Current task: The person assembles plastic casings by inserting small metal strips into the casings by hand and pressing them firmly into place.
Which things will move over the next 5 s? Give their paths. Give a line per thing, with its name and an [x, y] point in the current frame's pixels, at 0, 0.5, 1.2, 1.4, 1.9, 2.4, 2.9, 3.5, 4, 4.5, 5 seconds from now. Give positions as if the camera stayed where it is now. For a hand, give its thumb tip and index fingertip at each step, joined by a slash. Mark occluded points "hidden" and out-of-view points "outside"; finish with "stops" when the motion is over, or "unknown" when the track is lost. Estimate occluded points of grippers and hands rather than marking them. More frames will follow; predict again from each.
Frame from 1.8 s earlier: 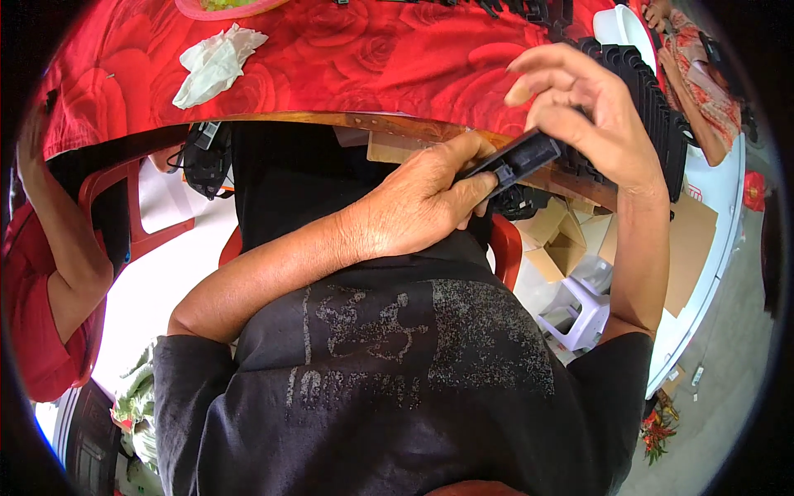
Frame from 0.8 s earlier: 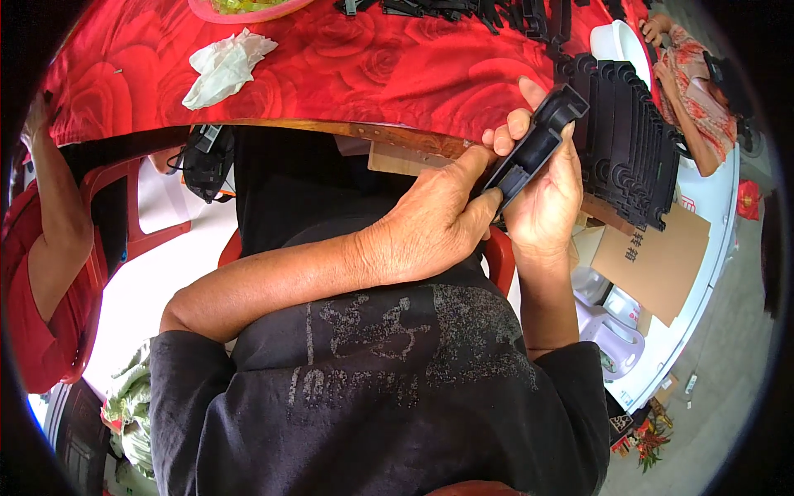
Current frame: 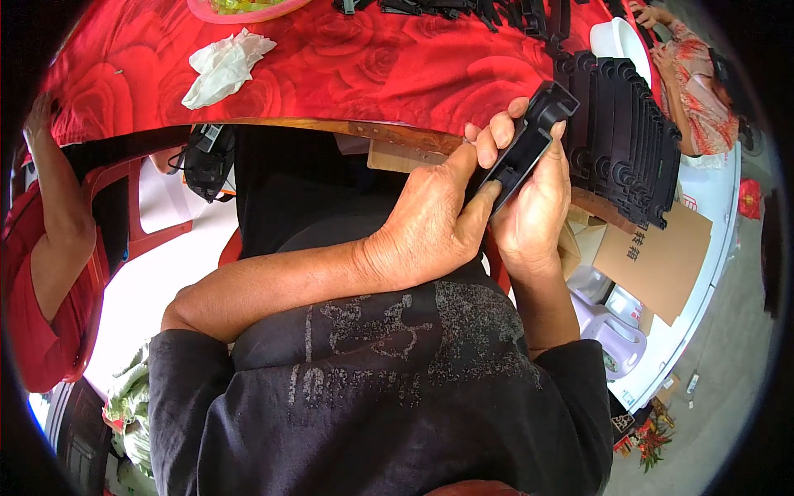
left hand: [487, 188]/[488, 167] [486, 189]/[485, 176] [472, 214]/[476, 196] [473, 218]/[473, 203] [477, 204]/[463, 200] [479, 201]/[469, 197] [480, 196]/[470, 191] [501, 186]/[484, 179] [500, 177]/[486, 171] [501, 181]/[489, 170] [500, 187]/[489, 186]
right hand: [574, 127]/[514, 111] [564, 133]/[508, 116] [559, 121]/[519, 109] [578, 123]/[522, 109] [584, 124]/[529, 107] [587, 129]/[530, 109] [585, 129]/[527, 107] [581, 135]/[523, 111] [574, 132]/[517, 112] [576, 136]/[515, 113] [578, 159]/[510, 132]

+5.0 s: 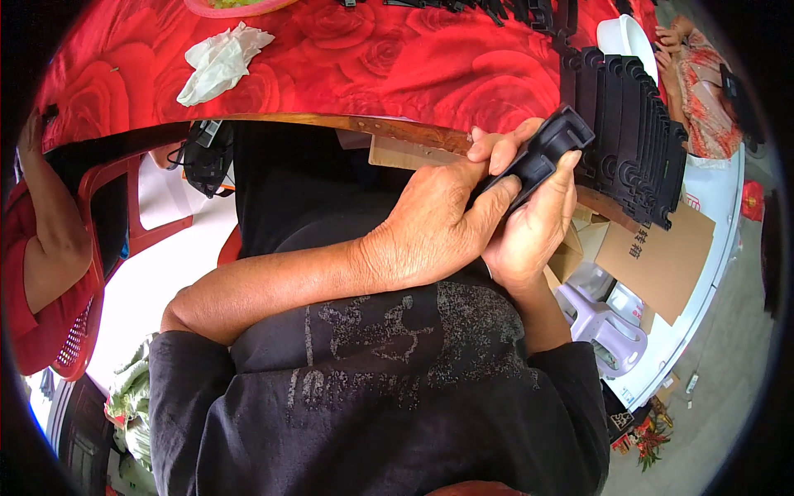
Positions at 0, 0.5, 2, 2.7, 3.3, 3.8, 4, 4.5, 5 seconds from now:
long black plastic casing: [527, 172] [527, 173] [516, 154] [513, 150] [511, 151] [510, 151] [513, 157] [513, 168] [513, 171]
left hand: [506, 185]/[494, 183] [505, 191]/[496, 174] [474, 219]/[502, 167] [477, 216]/[502, 164] [481, 210]/[501, 164] [467, 198]/[493, 166] [470, 194]/[493, 173] [461, 206]/[490, 188] [465, 199]/[495, 189]
right hand: [587, 159]/[517, 129] [584, 158]/[519, 134] [571, 134]/[512, 112] [564, 128]/[515, 108] [564, 127]/[512, 115] [568, 129]/[513, 116] [573, 131]/[516, 117] [580, 139]/[522, 121] [588, 145]/[526, 120]

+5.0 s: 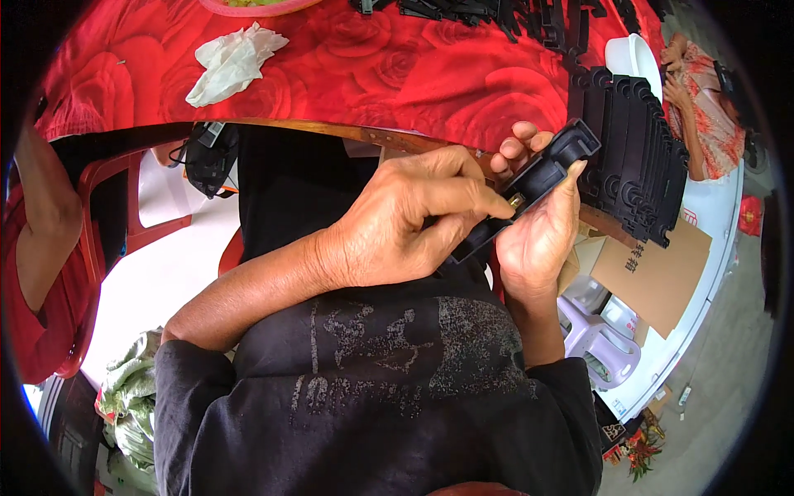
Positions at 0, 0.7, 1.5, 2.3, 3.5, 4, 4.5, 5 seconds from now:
long black plastic casing: [522, 191] [521, 192] [512, 193] [492, 181] [506, 182] [507, 182] [502, 184] [498, 180]
left hand: [474, 217]/[505, 209] [493, 181]/[503, 145] [530, 130]/[561, 93] [497, 130]/[560, 76] [488, 191]/[522, 157] [485, 197]/[512, 166] [485, 191]/[505, 169] [475, 192]/[503, 167]
right hand: [595, 168]/[536, 140] [586, 161]/[535, 131] [573, 137]/[526, 104] [538, 148]/[488, 130] [562, 161]/[504, 134] [548, 168]/[499, 133] [544, 167]/[488, 138] [540, 159]/[483, 132]

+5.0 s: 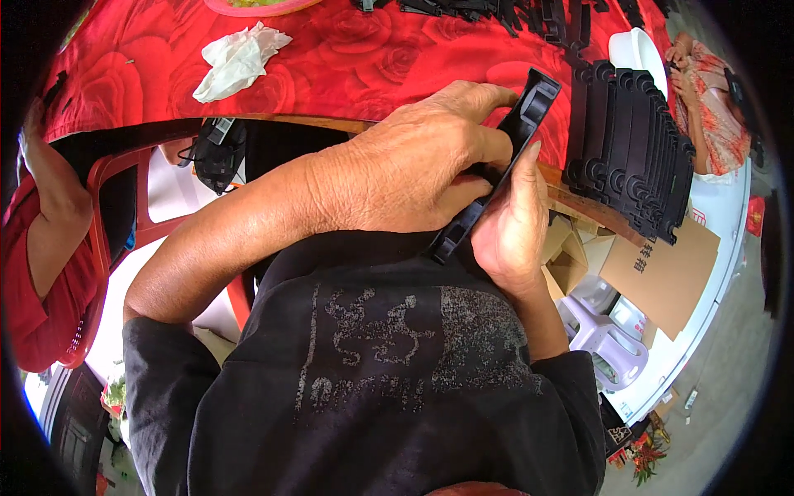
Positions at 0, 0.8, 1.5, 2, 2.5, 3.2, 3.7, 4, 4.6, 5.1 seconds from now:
long black plastic casing: [499, 172] [494, 169] [479, 162] [487, 167] [478, 167] [478, 170] [476, 165] [483, 165] [490, 174] [497, 177]
left hand: [475, 184]/[503, 159] [446, 201]/[471, 181] [431, 161]/[455, 169] [427, 172]/[473, 176] [419, 174]/[464, 176] [417, 191]/[467, 183] [417, 187]/[465, 175] [426, 189]/[481, 185] [443, 193]/[495, 151] [464, 194]/[503, 144]
right hand: [541, 151]/[484, 125] [539, 148]/[488, 122] [509, 130]/[447, 142] [524, 138]/[458, 131] [513, 140]/[440, 149] [516, 147]/[440, 155] [508, 141]/[442, 153] [522, 142]/[445, 149] [536, 146]/[468, 145] [543, 147]/[477, 138]

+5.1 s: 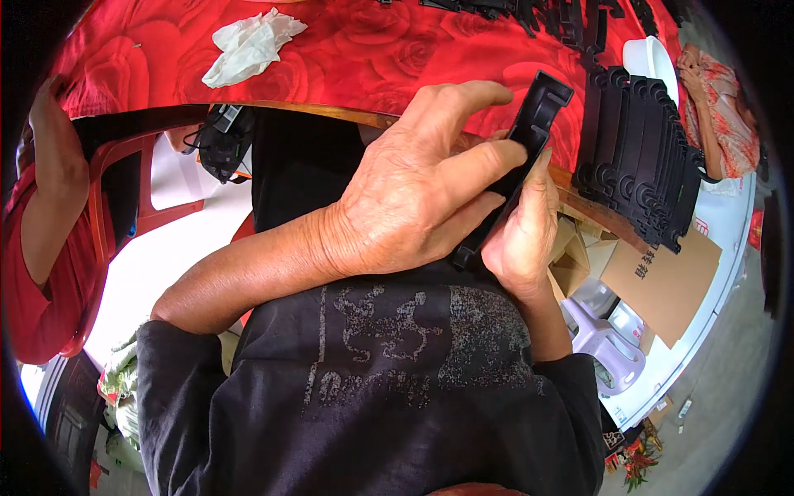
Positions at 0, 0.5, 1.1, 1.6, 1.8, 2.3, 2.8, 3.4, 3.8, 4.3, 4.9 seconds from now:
long black plastic casing: [512, 176] [516, 176] [533, 173] [549, 177] [550, 180] [555, 189] [550, 194] [548, 200] [551, 206] stops
left hand: [478, 192]/[522, 144] [488, 207]/[489, 130] [512, 196]/[498, 185] [528, 201]/[517, 190] [532, 198]/[524, 189] [532, 211]/[520, 198] [525, 210]/[523, 213] [520, 223]/[510, 197] [518, 228]/[505, 213] [524, 226]/[518, 204] [529, 221]/[521, 207]
right hand: [559, 149]/[493, 136] [564, 155]/[504, 149] [590, 153]/[535, 114] [637, 153]/[596, 99] [642, 158]/[589, 104] [658, 196]/[584, 113] [642, 205]/[572, 121] [649, 199]/[584, 124] [650, 202]/[592, 132] [657, 219]/[599, 137] [656, 221]/[597, 138]

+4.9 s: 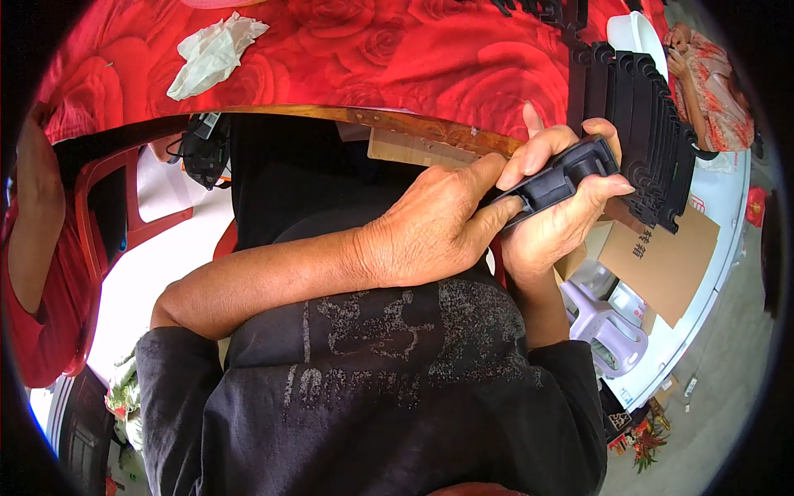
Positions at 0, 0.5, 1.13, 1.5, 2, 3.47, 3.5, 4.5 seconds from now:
long black plastic casing: [541, 191] [542, 188] [541, 196] [533, 192] [531, 187] [520, 190] [520, 190] [532, 192]
left hand: [513, 207]/[504, 192] [521, 198]/[514, 194] [508, 215]/[511, 216] [498, 217]/[489, 192] [504, 209]/[487, 198] [476, 217]/[471, 206] [478, 216]/[471, 206] [496, 208]/[479, 203]
right hand: [649, 201]/[580, 115] [648, 196]/[572, 109] [644, 211]/[571, 119] [645, 184]/[575, 112] [638, 177]/[573, 111] [629, 160]/[571, 110] [630, 160]/[572, 110] [639, 176]/[580, 114]

